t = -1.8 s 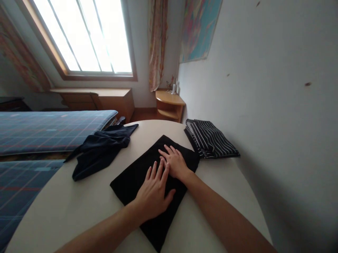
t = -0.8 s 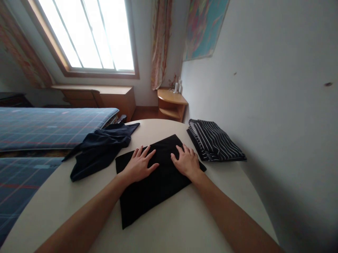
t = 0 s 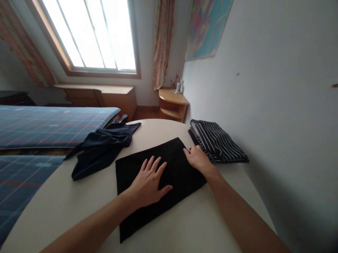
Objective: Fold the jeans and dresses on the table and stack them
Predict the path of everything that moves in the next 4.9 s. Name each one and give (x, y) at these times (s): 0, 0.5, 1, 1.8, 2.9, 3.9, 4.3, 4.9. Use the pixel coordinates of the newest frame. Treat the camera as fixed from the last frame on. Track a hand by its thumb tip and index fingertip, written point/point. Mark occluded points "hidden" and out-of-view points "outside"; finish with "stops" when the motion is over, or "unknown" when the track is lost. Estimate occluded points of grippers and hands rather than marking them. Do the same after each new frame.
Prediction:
black folded trousers: (158, 181) (161, 180) (164, 177) (144, 187) (146, 183) (150, 177) (148, 179) (150, 180)
left hand: (172, 189)/(167, 164) (174, 192)/(168, 161) (153, 164)/(150, 154) (119, 155)/(124, 156) (128, 163)/(129, 153) (132, 160)/(131, 147) (127, 161)/(126, 151) (136, 167)/(139, 153)
right hand: (185, 149)/(189, 151) (187, 149)/(190, 149) (187, 143)/(189, 142) (150, 144)/(149, 144) (124, 238)/(123, 200) (149, 200)/(139, 191) (143, 207)/(134, 200) (141, 224)/(136, 223)

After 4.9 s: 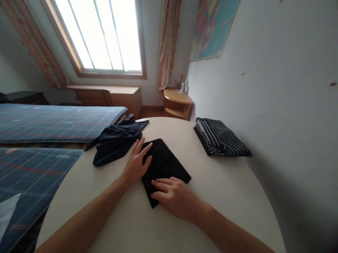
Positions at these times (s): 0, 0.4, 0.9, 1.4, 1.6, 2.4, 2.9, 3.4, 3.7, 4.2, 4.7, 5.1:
black folded trousers: (163, 167) (160, 171) (159, 172) (165, 190) (164, 190) (174, 188) (177, 185) (198, 156) (213, 129) (225, 114) (225, 134) (222, 135)
left hand: (150, 156)/(152, 145) (153, 161)/(152, 149) (154, 165)/(155, 151) (156, 164)/(156, 151) (155, 164)/(150, 152) (162, 165)/(164, 155) (163, 164)/(163, 153) (159, 167)/(158, 155) stops
right hand: (157, 200)/(152, 200) (162, 181)/(158, 167) (158, 197)/(157, 175) (171, 170)/(170, 157) (170, 168)/(173, 155) (180, 164)/(187, 172) (179, 160)/(176, 157) (197, 139)/(194, 131) (208, 113)/(207, 108) (223, 101)/(222, 98) (226, 123)/(227, 124) (216, 124)/(220, 122)

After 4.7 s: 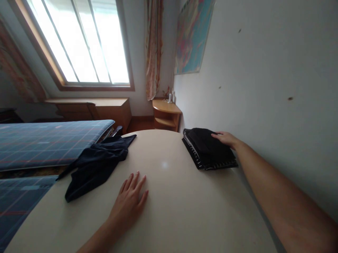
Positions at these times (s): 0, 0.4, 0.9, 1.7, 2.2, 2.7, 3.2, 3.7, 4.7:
navy collared shirt: (97, 162) (97, 162) (97, 162) (102, 160) (138, 172) (150, 170) (151, 172) (152, 181) (154, 184)
left hand: (145, 191)/(145, 177) (145, 191)/(145, 177) (142, 187)/(144, 175) (113, 178)/(117, 168) (148, 209)/(159, 196) (143, 194)/(149, 182) (136, 181)/(137, 179) (137, 190)/(143, 180) (146, 193)/(145, 180)
right hand: (211, 134)/(211, 134) (202, 136)/(205, 133) (195, 137)/(193, 139) (171, 175)/(168, 170) (166, 190)/(159, 174) (178, 169)/(174, 162) (174, 176)/(166, 166) (173, 175)/(169, 175) (162, 188)/(166, 171)

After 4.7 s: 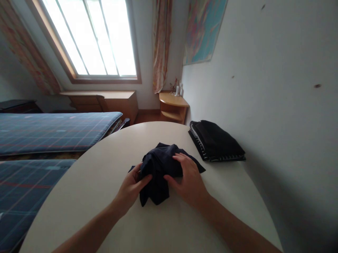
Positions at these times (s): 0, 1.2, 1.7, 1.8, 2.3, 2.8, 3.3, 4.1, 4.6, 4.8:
navy collared shirt: (160, 169) (154, 168) (154, 175) (155, 177) (165, 200) (167, 206) (161, 209) (175, 199) (177, 192) (175, 191)
left hand: (153, 175)/(152, 165) (139, 182)/(151, 168) (137, 164)/(139, 157) (130, 157)/(132, 151) (129, 155)/(128, 147) (143, 168)/(142, 170) (136, 161)/(135, 163) (125, 158)/(126, 154) (124, 168)/(126, 156) (116, 157)/(115, 151)
right hand: (168, 173)/(173, 158) (178, 171)/(179, 153) (186, 175)/(178, 159) (191, 173)/(178, 162) (191, 176)/(182, 174) (179, 186)/(171, 169) (166, 200)/(169, 194) (182, 171)/(180, 161) (187, 172)/(182, 152) (190, 166)/(185, 152)

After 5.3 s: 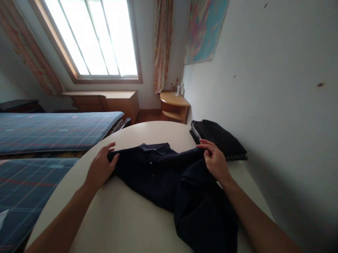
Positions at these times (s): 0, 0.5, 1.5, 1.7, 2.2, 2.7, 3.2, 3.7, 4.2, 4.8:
navy collared shirt: (177, 183) (176, 183) (178, 183) (178, 182) (180, 181) (162, 176) (162, 169) (164, 164) (158, 168) (165, 159)
left hand: (117, 154)/(115, 143) (108, 149)/(104, 144) (137, 178)/(143, 173) (134, 166)/(136, 168) (142, 182)/(144, 183) (125, 156)/(125, 155) (124, 153)/(123, 153) (118, 151)/(117, 150) (120, 153)/(120, 151) (129, 157)/(131, 153)
right hand: (205, 149)/(197, 146) (194, 163)/(185, 161) (199, 156)/(190, 155) (205, 151)/(197, 147) (199, 162)/(187, 161) (185, 168)/(181, 167) (184, 167)/(175, 162) (201, 146)/(201, 147) (172, 189)/(165, 190) (197, 159)/(185, 157)

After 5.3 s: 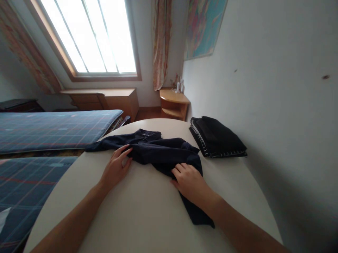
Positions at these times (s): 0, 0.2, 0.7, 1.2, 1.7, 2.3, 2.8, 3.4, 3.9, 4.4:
navy collared shirt: (164, 155) (163, 155) (164, 155) (162, 157) (160, 153) (166, 156) (156, 154) (159, 154) (158, 169) (153, 187)
left hand: (131, 158)/(133, 148) (134, 162)/(134, 146) (134, 161)/(135, 156) (133, 161)/(135, 154) (132, 160)/(133, 152) (130, 159)/(131, 151) (127, 158)/(126, 150) (139, 166)/(140, 152) (148, 201)/(150, 199) (141, 175)/(141, 175)
right hand: (172, 180)/(171, 174) (173, 169)/(171, 171) (190, 149)/(189, 149) (176, 193)/(169, 167) (186, 154)/(185, 153) (203, 148)/(197, 146) (184, 175)/(175, 179) (177, 170)/(175, 170) (173, 179)/(166, 176) (174, 178)/(168, 167)

